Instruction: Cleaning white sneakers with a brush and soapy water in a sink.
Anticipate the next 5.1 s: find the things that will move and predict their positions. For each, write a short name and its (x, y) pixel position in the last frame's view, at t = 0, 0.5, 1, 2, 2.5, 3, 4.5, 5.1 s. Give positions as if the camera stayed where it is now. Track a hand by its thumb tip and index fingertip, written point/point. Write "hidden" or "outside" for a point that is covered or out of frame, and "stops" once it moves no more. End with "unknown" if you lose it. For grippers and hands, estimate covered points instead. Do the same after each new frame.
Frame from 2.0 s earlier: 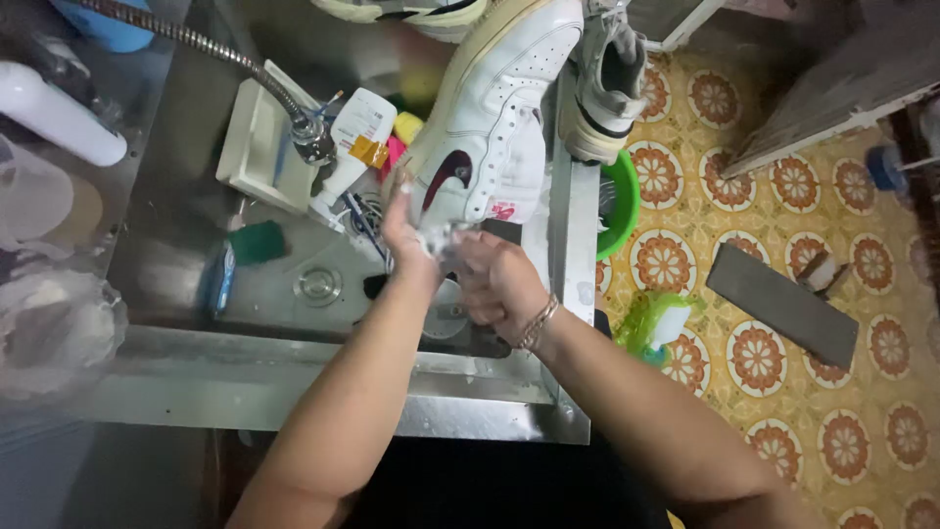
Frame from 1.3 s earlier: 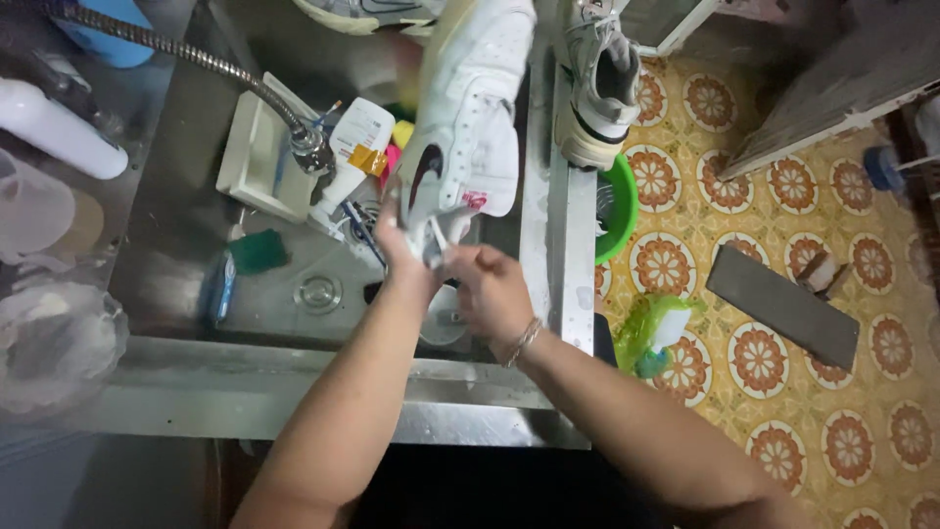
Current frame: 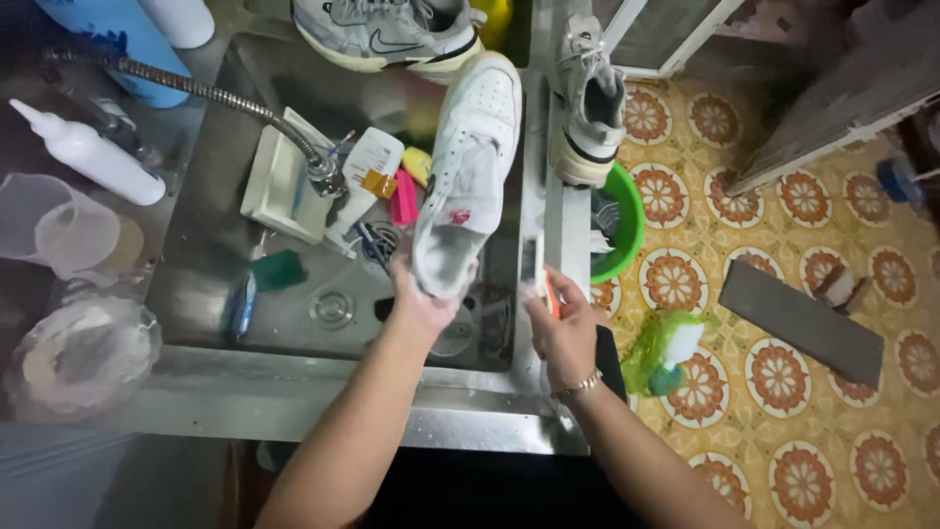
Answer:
white sneaker with dark red swoosh: (467, 173) (466, 263) (365, 375) (339, 390) (357, 373) (355, 366) (349, 359) (343, 365)
white and orange scrub brush: (542, 275) (535, 269) (457, 253) (472, 314) (457, 340) (453, 368) (447, 343) (452, 316)
left hand: (404, 230)/(445, 227) (435, 344)/(405, 317) (380, 435)/(375, 415) (389, 399)/(394, 398) (415, 380)/(410, 388) (408, 374)/(404, 387) (391, 375)/(384, 381) (409, 369)/(388, 375)
right hand: (526, 296)/(537, 275) (508, 305)/(500, 260) (463, 263)/(461, 249) (482, 329)/(478, 294) (460, 363)/(463, 345) (463, 372)/(464, 350) (455, 366)/(451, 343) (451, 329)/(453, 308)

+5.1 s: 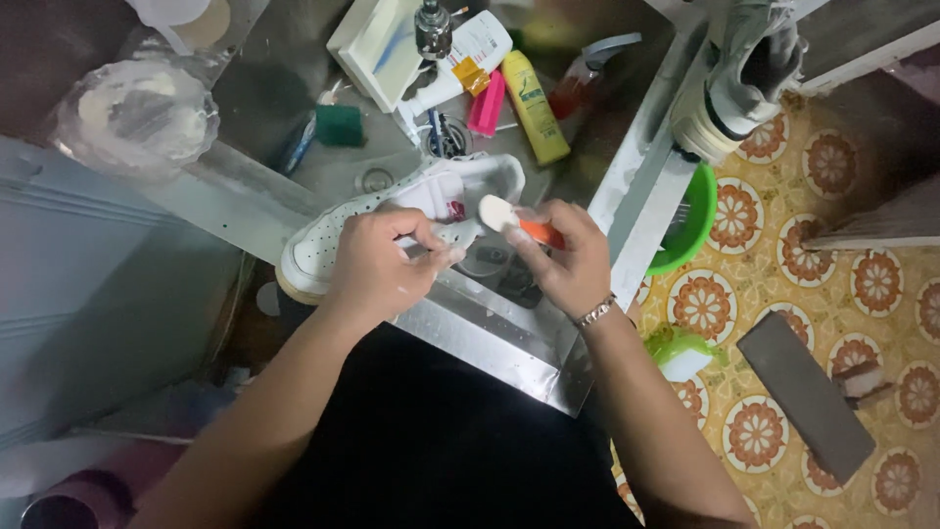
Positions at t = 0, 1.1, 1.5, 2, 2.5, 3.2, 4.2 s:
white sneaker with dark red swoosh: (399, 217) (405, 212) (409, 207) (410, 210) (415, 212) (417, 206) (424, 208)
white and orange scrub brush: (517, 223) (457, 255) (494, 225) (463, 261) (525, 209) (471, 250) (501, 231)
left hand: (458, 251)/(436, 248) (438, 250)/(440, 182) (436, 257)/(442, 191) (440, 250)/(452, 205) (452, 257)/(457, 224) (452, 247)/(456, 213) (453, 249)/(461, 216)
right hand: (511, 234)/(522, 216) (462, 256)/(480, 242) (481, 250)/(500, 237) (473, 261)/(494, 252) (518, 213)/(529, 215) (484, 245)/(495, 234) (487, 249)/(501, 239)

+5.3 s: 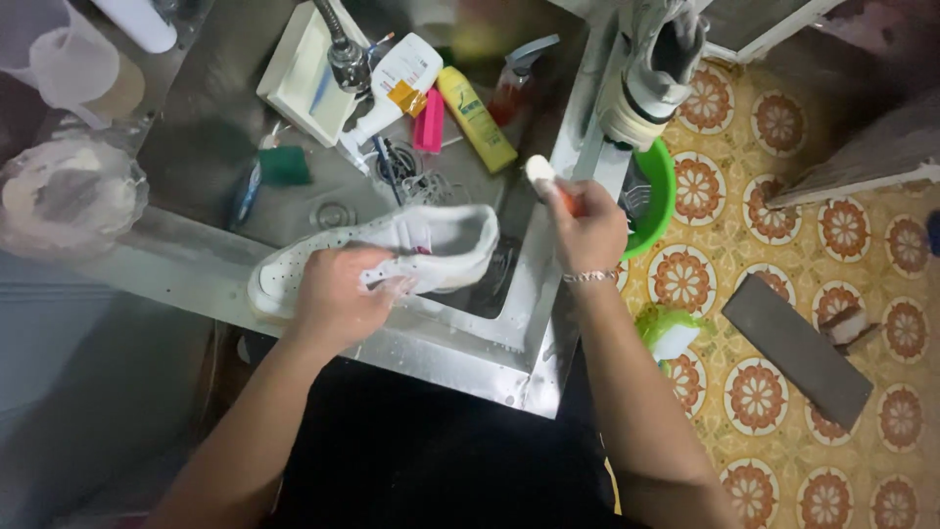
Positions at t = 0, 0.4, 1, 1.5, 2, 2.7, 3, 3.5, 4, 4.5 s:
white sneaker with dark red swoosh: (379, 256) (385, 263) (388, 295) (393, 274) (424, 250) (436, 237) (420, 231) (458, 168) (477, 109) (451, 147)
white and orange scrub brush: (549, 185) (534, 208) (453, 272) (471, 291) (501, 279) (545, 304) (535, 282) (526, 182) (500, 147) (485, 153)
left hand: (410, 279)/(406, 262) (409, 293)/(397, 263) (337, 324)/(352, 284) (379, 338)/(339, 260) (411, 334)/(377, 253) (365, 278)/(352, 258) (361, 283)/(377, 282) (370, 210)/(361, 204) outside (324, 85)/(334, 75)
right hand: (542, 196)/(558, 192) (529, 211)/(543, 208) (442, 319)/(433, 279) (433, 372)/(442, 273) (443, 350)/(456, 275) (460, 344)/(495, 257) (453, 341)/(501, 267) (452, 226)/(472, 178) (453, 173)/(493, 159) (436, 183)/(467, 172)

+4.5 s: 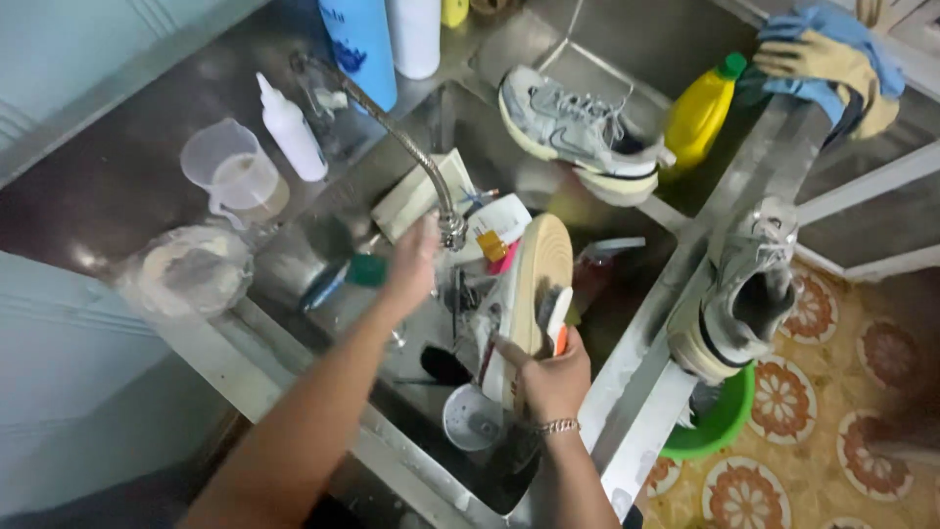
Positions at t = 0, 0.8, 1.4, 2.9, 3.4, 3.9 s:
white sneaker with dark red swoosh: (526, 309) (485, 285) (506, 271) (493, 286) (511, 246) (502, 299)
white and orange scrub brush: (557, 323) (539, 285) (567, 276) (552, 287) (545, 293) (564, 292)
left hand: (430, 225)/(441, 215) (456, 258)/(472, 208) (458, 265)/(463, 240) (446, 258)/(452, 237) (444, 248)/(451, 238) (430, 242)/(444, 229)
right hand: (502, 339)/(535, 334) (485, 311)/(499, 291) (514, 290)/(524, 274) (501, 301)/(506, 287) (488, 302)/(527, 273) (515, 302)/(532, 296)

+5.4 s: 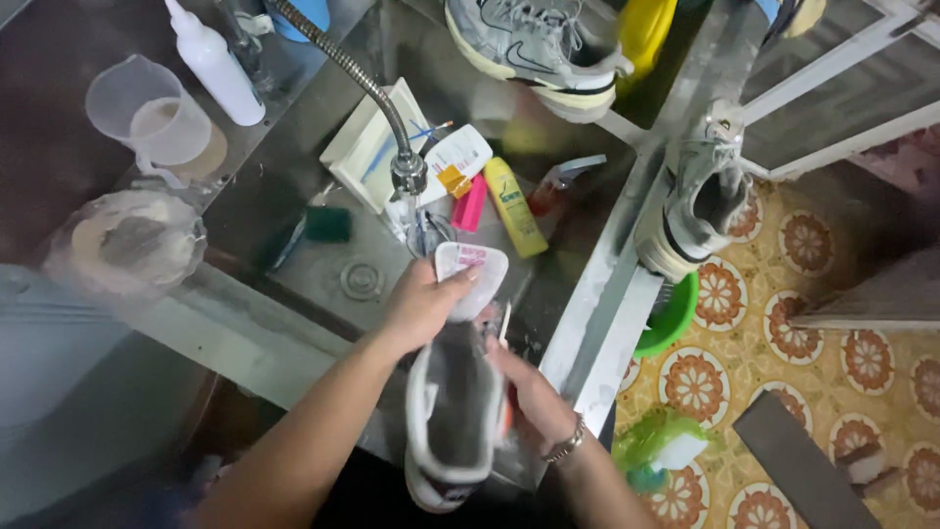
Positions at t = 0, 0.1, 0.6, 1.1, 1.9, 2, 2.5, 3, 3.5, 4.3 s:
white sneaker with dark red swoosh: (455, 389) (457, 389) (490, 398) (485, 396) (490, 394) (493, 400) (493, 392) (489, 379) (485, 357) (499, 262)
white and orange scrub brush: (504, 367) (522, 367) (499, 296) (504, 307) (494, 308) (508, 299) (504, 315) (526, 325) (519, 316) (559, 281)
left hand: (478, 276)/(490, 269) (479, 284)/(490, 280) (470, 313)/(481, 302) (465, 328)/(481, 311) (460, 334)/(463, 322) (461, 337)/(471, 326) (450, 348)/(466, 322) (464, 287)/(467, 279) (449, 220)/(462, 247) (442, 292)/(480, 294)
right hand: (496, 339)/(469, 348) (508, 354)/(490, 369) (502, 314)/(519, 298) (492, 326)/(510, 307) (484, 336)/(497, 317) (506, 312)/(508, 299) (501, 333)/(518, 312) (508, 383)/(506, 335) (507, 371)/(501, 321) (523, 340)/(530, 281)

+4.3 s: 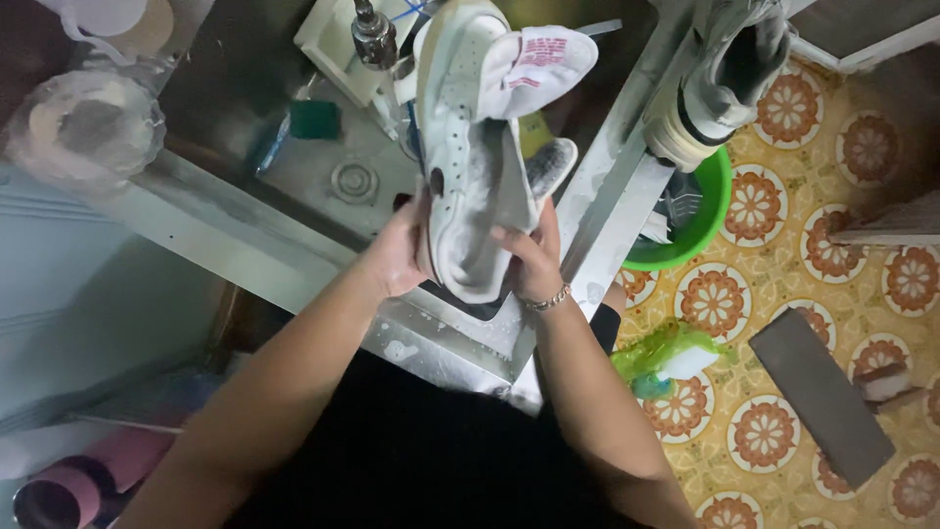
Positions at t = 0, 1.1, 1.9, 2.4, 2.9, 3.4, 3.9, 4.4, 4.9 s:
white sneaker with dark red swoosh: (482, 154) (391, 111) (395, 129) (385, 127) (395, 147) (260, 141) stops
white and orange scrub brush: (548, 173) hidden (495, 166) stops
black scrub brush: hidden hidden hidden hidden hidden (447, 186) (366, 148) (148, 80) (118, 120)
plastic-lined bowl of white paste: (88, 129) (88, 129) (88, 129) (88, 129) (88, 129) (88, 129) (39, 156) outside outside
left hand: (420, 189)/(465, 194) (404, 164)/(380, 134) (421, 172)/(382, 132) (402, 144)/(371, 116) (368, 126)/(386, 146) (77, 179)/outside (70, 212)/(72, 217) (20, 262)/(25, 266) (27, 265)/(21, 271)
right hand: (504, 239)/(515, 175) outside outside (493, 15)/(486, 13) (432, 237)/(442, 214) (463, 199)/(474, 176) (399, 194)/(379, 144) (198, 130)/(173, 78) (196, 151)/(133, 107)

